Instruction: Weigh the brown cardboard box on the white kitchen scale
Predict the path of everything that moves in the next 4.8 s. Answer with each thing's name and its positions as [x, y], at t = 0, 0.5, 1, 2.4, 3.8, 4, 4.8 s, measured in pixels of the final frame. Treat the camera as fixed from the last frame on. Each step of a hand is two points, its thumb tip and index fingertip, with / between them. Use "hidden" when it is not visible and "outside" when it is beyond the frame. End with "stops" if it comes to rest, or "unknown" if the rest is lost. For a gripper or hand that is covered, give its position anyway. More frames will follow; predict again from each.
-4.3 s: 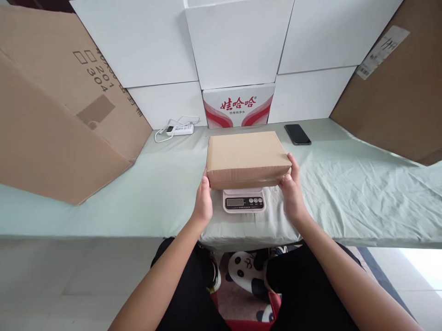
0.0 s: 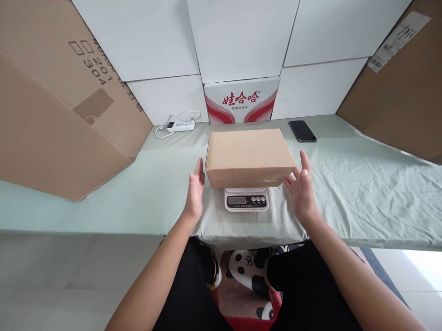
small brown cardboard box: [249, 158] [248, 115] [241, 137] [251, 149] [252, 150] [247, 150] [246, 158]
left hand: [189, 170]/[203, 156] [194, 130]/[213, 122] [198, 137]/[207, 135] [199, 173]/[216, 156] [205, 178]/[216, 160] [200, 181]/[210, 161] [201, 183]/[211, 164]
right hand: [302, 169]/[301, 150] [282, 139]/[292, 108] unknown

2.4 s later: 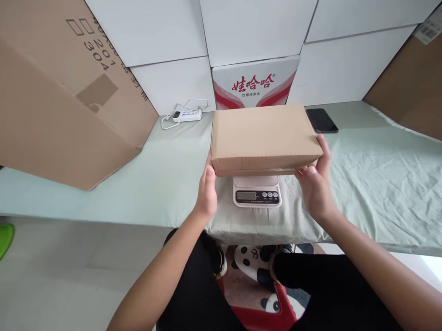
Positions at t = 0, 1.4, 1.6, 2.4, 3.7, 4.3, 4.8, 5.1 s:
small brown cardboard box: [264, 141] [265, 141] [260, 141] [257, 150] [260, 113] [255, 128] [254, 128] [260, 120]
left hand: [207, 166]/[225, 148] [213, 172]/[225, 153] [208, 175]/[219, 153] [209, 177]/[219, 157] [206, 136]/[223, 121] [218, 134]/[224, 129] [217, 134]/[228, 129] [210, 147]/[222, 124]

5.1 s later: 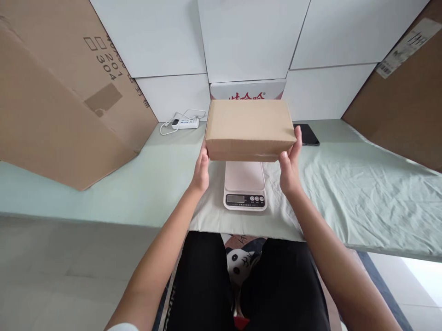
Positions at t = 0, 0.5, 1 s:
small brown cardboard box: [250, 131] [252, 155] [250, 158]
left hand: [204, 152]/[216, 133] [202, 182]/[216, 159] [202, 180]/[215, 159]
right hand: [280, 152]/[294, 125] [282, 180]/[297, 152] [280, 181]/[290, 155]

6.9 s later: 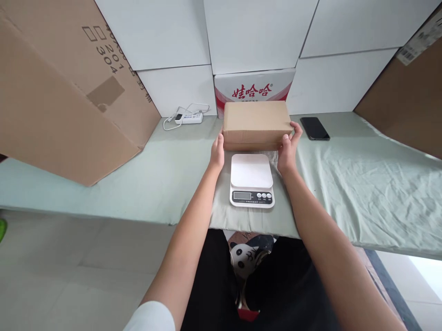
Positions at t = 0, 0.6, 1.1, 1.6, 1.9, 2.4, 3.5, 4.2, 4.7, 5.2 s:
small brown cardboard box: [256, 126] [254, 131] [253, 131] [253, 128] [256, 125] [259, 151] [258, 153] [255, 129] [254, 133] [254, 128]
right hand: [283, 137]/[288, 125] [294, 133]/[298, 121] [279, 139]/[281, 123] [279, 139]/[283, 121] [287, 142]/[294, 116] [294, 176]/[305, 148] [294, 172]/[303, 146] [281, 136]/[282, 126] [301, 132]/[301, 125] [289, 132]/[280, 119]

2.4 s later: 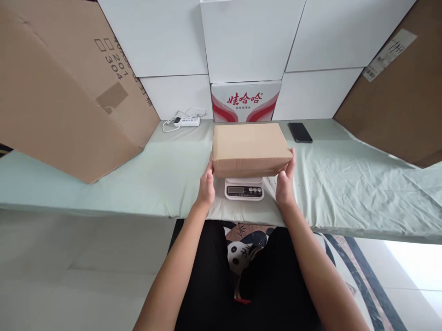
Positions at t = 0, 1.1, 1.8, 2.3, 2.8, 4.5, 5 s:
small brown cardboard box: [251, 150] [249, 152] [248, 132] [247, 135] [247, 131] [251, 153] [249, 131]
left hand: [207, 172]/[216, 154] [207, 167]/[217, 151] [213, 135]/[221, 134] [197, 134]/[202, 129] [212, 132]/[223, 129] [207, 162]/[222, 149] [215, 128]/[225, 125]
right hand: [280, 171]/[289, 148] [279, 167]/[287, 146] [269, 137]/[271, 129] [287, 135]/[288, 129] [275, 134]/[269, 124] [287, 165]/[284, 147] [272, 133]/[272, 125]

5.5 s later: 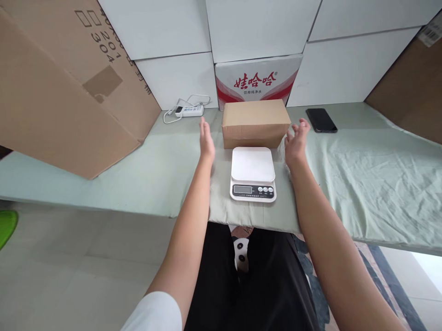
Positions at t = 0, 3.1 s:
left hand: [203, 119]/[204, 115] [219, 124]/[226, 124]
right hand: [303, 122]/[296, 118] [281, 127]/[283, 113]

